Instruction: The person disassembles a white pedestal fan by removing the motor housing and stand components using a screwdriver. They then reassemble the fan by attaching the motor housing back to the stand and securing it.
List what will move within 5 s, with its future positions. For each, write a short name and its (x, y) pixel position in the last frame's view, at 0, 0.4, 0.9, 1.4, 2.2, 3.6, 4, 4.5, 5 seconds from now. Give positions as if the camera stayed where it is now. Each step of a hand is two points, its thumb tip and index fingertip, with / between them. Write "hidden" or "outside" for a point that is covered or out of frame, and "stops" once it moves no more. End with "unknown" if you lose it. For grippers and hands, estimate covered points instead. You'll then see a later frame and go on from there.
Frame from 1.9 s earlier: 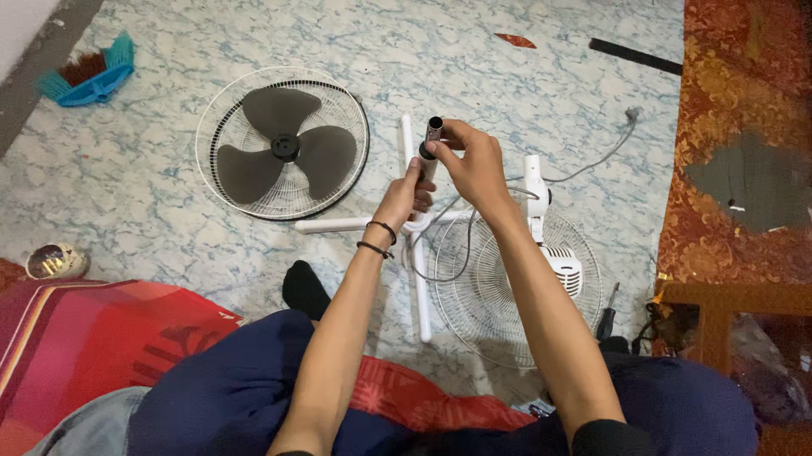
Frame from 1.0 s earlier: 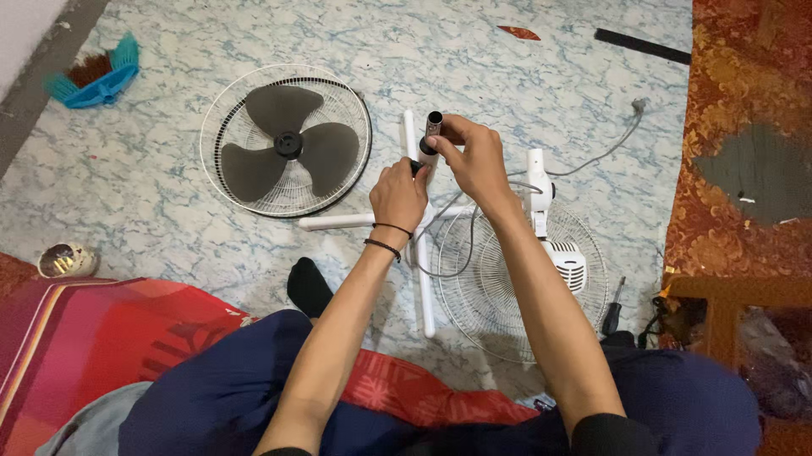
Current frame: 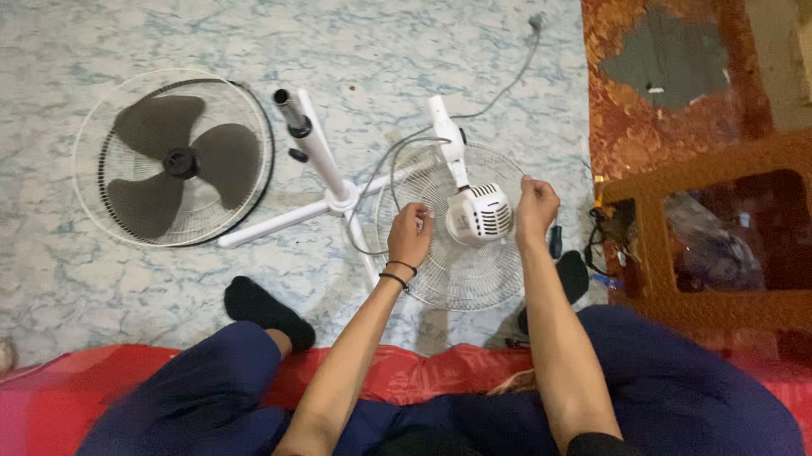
white fan motor housing with rear grille: (480, 213) (480, 213) (501, 206) (501, 210) (562, 187) (533, 52) (546, 58) (462, 57) outside
left hand: (432, 216)/(425, 211) (453, 218)/(450, 206) (457, 206)/(469, 187) (454, 189)/(451, 186) (477, 148)/(475, 150) (507, 128)/(476, 102) (493, 121)/(470, 100) (456, 108)/(446, 91) (462, 95)/(434, 13)
right hand: (527, 179)/(523, 189) (499, 232)/(515, 237) (457, 243)/(514, 237) (457, 242)/(510, 235) (504, 226)/(571, 194) (556, 72)/outside (484, 155)/(523, 112) (436, 110)/(454, 70) (441, 14)/outside

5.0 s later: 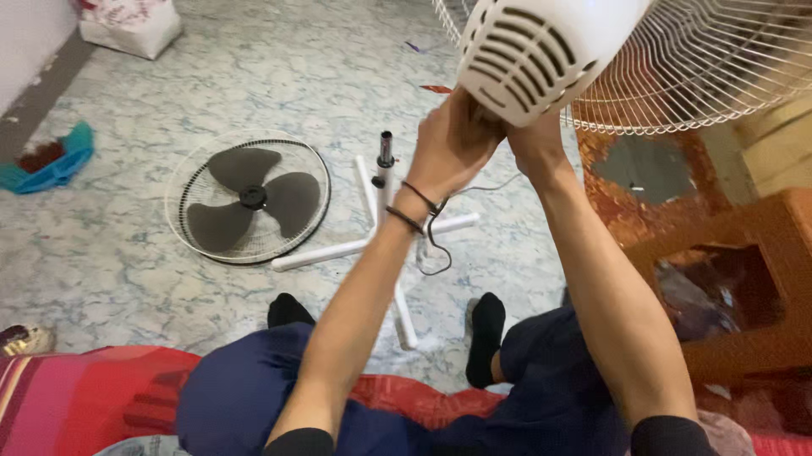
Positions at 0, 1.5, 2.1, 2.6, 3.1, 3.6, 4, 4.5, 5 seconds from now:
white fan motor housing with rear grille: (546, 48) (517, 2) (497, 14) (501, 27) (494, 39) (461, 45) (454, 50) (436, 60) (427, 69)
white fan stand with cross base: (388, 203) (401, 216) (404, 221) (406, 216) stops
left hand: (504, 129)/(493, 82) (416, 168)/(421, 141) (428, 161)/(427, 151) (431, 164)/(429, 136) (395, 53)/(434, 36) (442, 67)/(445, 54) (440, 65)/(448, 63) (438, 76)/(446, 68) (436, 78)/(444, 82)
right hand: (490, 90)/(494, 71) (463, 29)/(461, 28) (443, 37)/(444, 35) (457, 41)/(455, 43) (462, 46)/(454, 42) (441, 55)/(440, 40) (435, 60)/(438, 46) (434, 79)/(441, 53) (433, 107)/(451, 66)

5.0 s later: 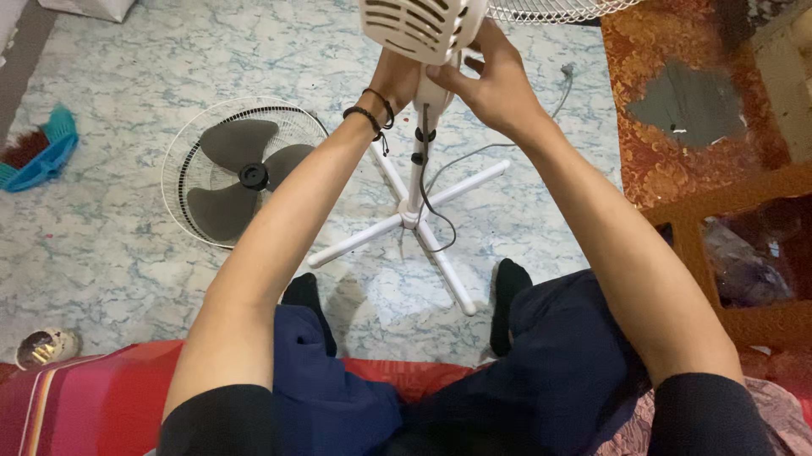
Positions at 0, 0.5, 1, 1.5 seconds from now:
white fan motor housing with rear grille: (421, 25) (422, 17) (464, 13) (480, 29)
white fan stand with cross base: (415, 190) (414, 185) (428, 186) (438, 166)
left hand: (434, 35)/(443, 40) (427, 140)/(431, 120) (446, 134)/(445, 123) (468, 113)/(461, 101)
right hand: (431, 70)/(449, 18) (452, 131)/(450, 101) (457, 108)/(458, 106) (476, 88)/(473, 66)

